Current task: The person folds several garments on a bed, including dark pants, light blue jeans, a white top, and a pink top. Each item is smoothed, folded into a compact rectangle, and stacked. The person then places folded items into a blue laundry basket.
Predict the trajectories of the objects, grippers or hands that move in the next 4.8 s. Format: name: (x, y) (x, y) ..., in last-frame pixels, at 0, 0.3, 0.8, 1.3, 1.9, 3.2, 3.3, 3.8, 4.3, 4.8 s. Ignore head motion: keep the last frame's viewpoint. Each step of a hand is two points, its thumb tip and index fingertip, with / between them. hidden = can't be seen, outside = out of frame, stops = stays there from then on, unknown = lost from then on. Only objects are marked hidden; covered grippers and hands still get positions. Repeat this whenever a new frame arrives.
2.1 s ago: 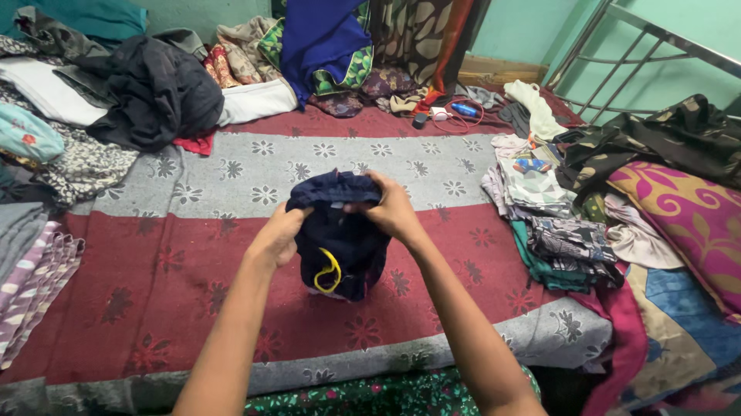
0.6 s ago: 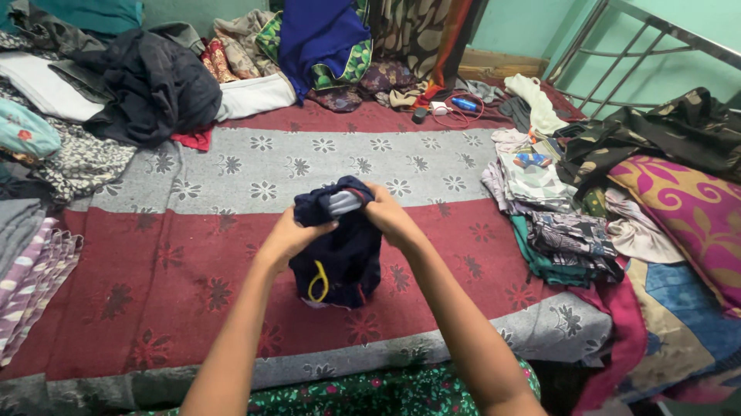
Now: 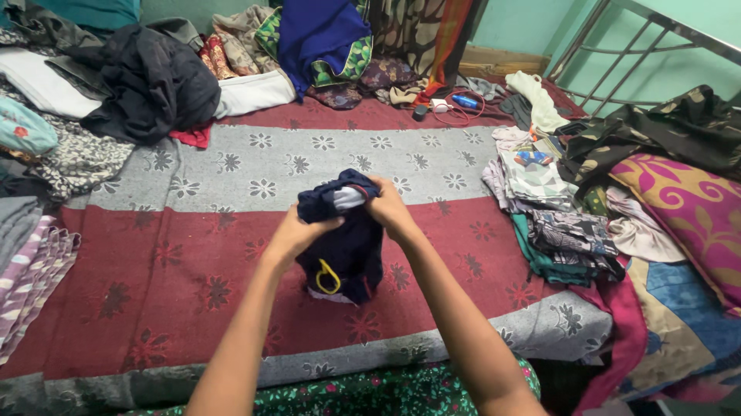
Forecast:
navy pants with yellow drawstring: (342, 238) (333, 242) (337, 241) (342, 237) (339, 238) (341, 241) (337, 237) (320, 231) (309, 231) (355, 213)
left hand: (337, 224)/(336, 209) (310, 206)/(312, 200) (328, 223)/(323, 201) (319, 225)/(321, 208) (324, 219)/(330, 208) (317, 216)/(336, 208) (309, 213)/(329, 203) (305, 215)/(310, 193) (260, 198)/(268, 195) (283, 201)/(274, 198)
right hand: (355, 196)/(345, 185) (337, 208)/(331, 204) (350, 203)/(340, 201) (355, 200)/(350, 192) (346, 211)/(341, 198) (346, 212)/(350, 192) (347, 214)/(353, 187) (356, 188)/(352, 190) (421, 168)/(424, 161) (397, 152)/(387, 161)

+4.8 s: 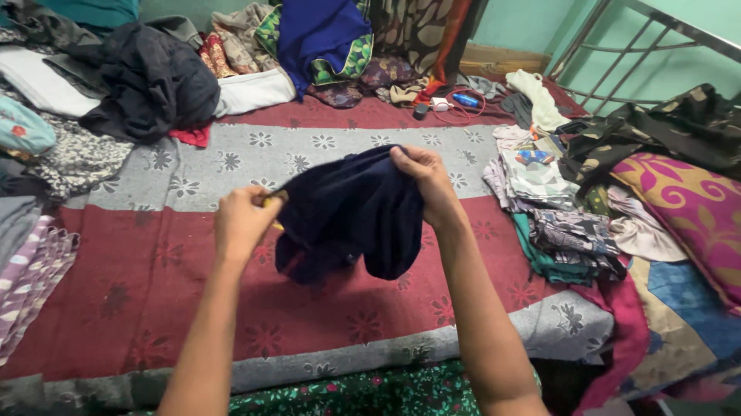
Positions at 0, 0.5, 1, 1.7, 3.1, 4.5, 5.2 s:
navy pants with yellow drawstring: (353, 213) (345, 234) (355, 215) (354, 229) (351, 237) (369, 227) (360, 231)
left hand: (281, 200)/(271, 197) (319, 224)/(342, 193) (299, 200)/(281, 188) (324, 222)/(329, 211) (313, 212)/(314, 192) (348, 223)/(351, 198) (347, 217)/(339, 201)
right hand: (396, 151)/(385, 159) (369, 215)/(385, 156) (400, 168)/(385, 164) (373, 189)/(366, 182) (342, 224)/(340, 200) (375, 188)/(373, 181) (360, 190)/(359, 190)

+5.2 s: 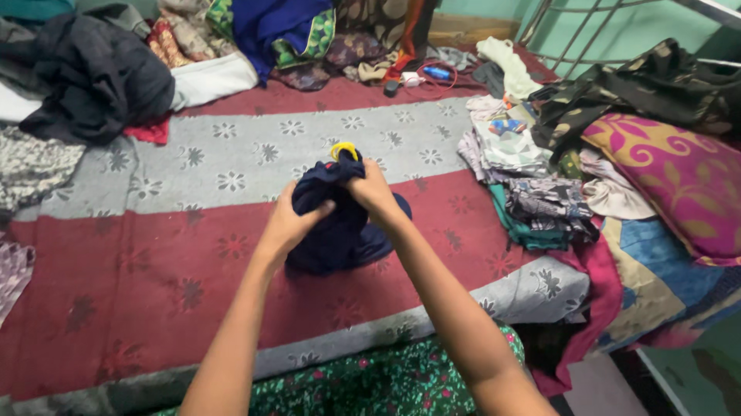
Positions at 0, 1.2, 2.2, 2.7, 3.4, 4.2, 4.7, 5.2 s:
navy pants with yellow drawstring: (339, 217) (329, 228) (321, 229) (322, 223) (321, 227) (303, 237) (304, 241) (256, 222)
left hand: (325, 205)/(315, 188) (303, 219)/(303, 199) (280, 191)/(288, 192) (298, 197)/(298, 196) (291, 212)/(296, 187) (268, 212)/(272, 192) (257, 212)/(261, 182) (121, 204)/(109, 191)
right hand: (336, 176)/(335, 175) (319, 208)/(324, 184) (309, 200)/(307, 182) (313, 176)/(310, 178) (319, 207)/(315, 182) (322, 178)/(317, 179) (319, 189)/(309, 195) (504, 127)/(498, 129)

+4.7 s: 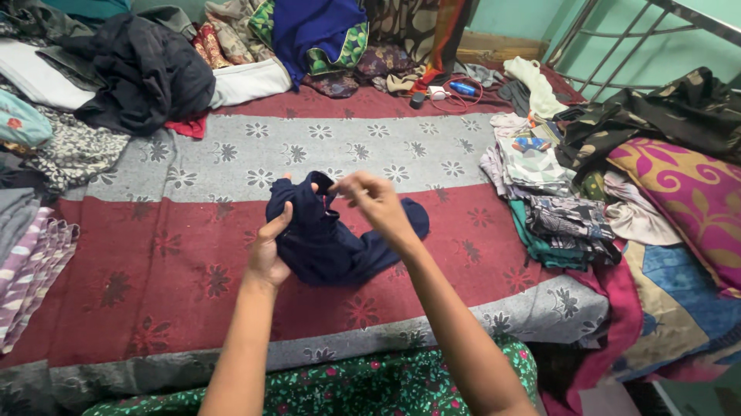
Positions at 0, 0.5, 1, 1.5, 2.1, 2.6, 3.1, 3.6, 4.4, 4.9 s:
navy pants with yellow drawstring: (328, 236) (282, 216) (311, 226) (302, 196) (303, 244) (306, 229) (311, 242) (310, 195) (325, 238) (319, 233)
left hand: (287, 204)/(291, 177) (162, 190)/(151, 177) (240, 206)/(187, 177) (180, 172)/(173, 163) (195, 198)/(186, 212) (218, 184)/(214, 181) (218, 197)/(217, 199) (201, 150)/(198, 137) (208, 209)/(193, 231) (219, 205)/(220, 203)
right hand: (345, 187)/(336, 192) (526, 139)/(520, 140) (420, 194)/(415, 186) (431, 169)/(425, 174) (427, 187)/(419, 173) (484, 165)/(481, 162) (438, 183)/(432, 171) (468, 123)/(462, 123) (487, 285)/(483, 281) (439, 241)/(451, 231)

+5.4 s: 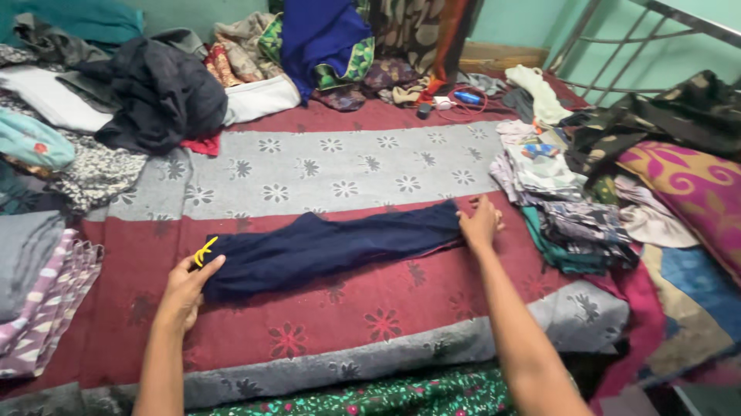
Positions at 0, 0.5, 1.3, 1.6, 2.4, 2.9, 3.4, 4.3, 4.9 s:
navy pants with yellow drawstring: (324, 248) (330, 246) (377, 237) (379, 236) (378, 235) (374, 241) (292, 260) (343, 248) (337, 250)
left hand: (221, 261)/(214, 255) (232, 240)/(212, 225) (348, 261)/(326, 220) (374, 268)/(358, 223) (381, 260)/(356, 217) (343, 217)/(338, 227) (194, 282)/(219, 250) (399, 247)/(377, 215) (312, 229)/(289, 210)
right hand: (459, 213)/(473, 202) (297, 300)/(316, 247) (299, 290)/(300, 257) (395, 267)/(392, 269) (448, 217)/(445, 213) (448, 221)/(445, 215) (376, 235)/(364, 205) (318, 297)/(325, 266) (362, 247)/(355, 236)

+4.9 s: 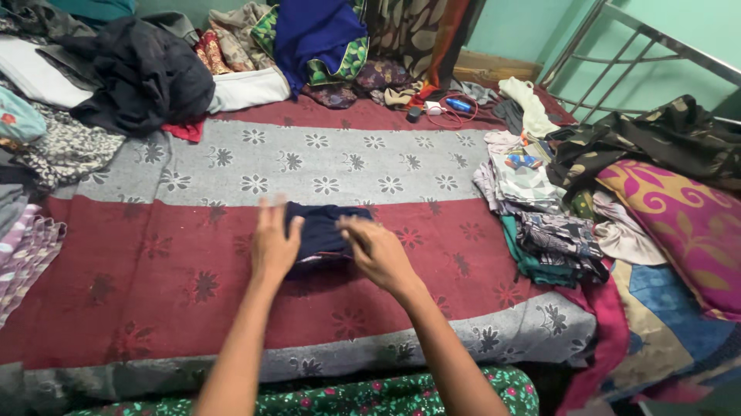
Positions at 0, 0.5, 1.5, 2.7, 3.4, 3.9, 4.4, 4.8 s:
navy pants with yellow drawstring: (322, 237) (324, 231) (622, 199) (502, 156) hidden hidden hidden hidden
black-and-white patterned garment: (73, 150) (73, 150) (73, 150) (73, 150) (73, 150) (73, 150) (125, 154) (152, 172)
left hand: (299, 213)/(277, 192) (311, 227)/(292, 239) (484, 232)/(470, 198) (430, 261)/(423, 240) (175, 248)/(142, 228) (181, 250)/(147, 229) (176, 252)/(144, 233) (171, 250)/(125, 230)
right hand: (346, 236)/(341, 224) (321, 245)/(322, 219) (603, 195)/(628, 193) (411, 215)/(424, 198) (216, 222)/(232, 192) (93, 190)/(73, 172) (164, 180)/(154, 176) (211, 222)/(206, 220)

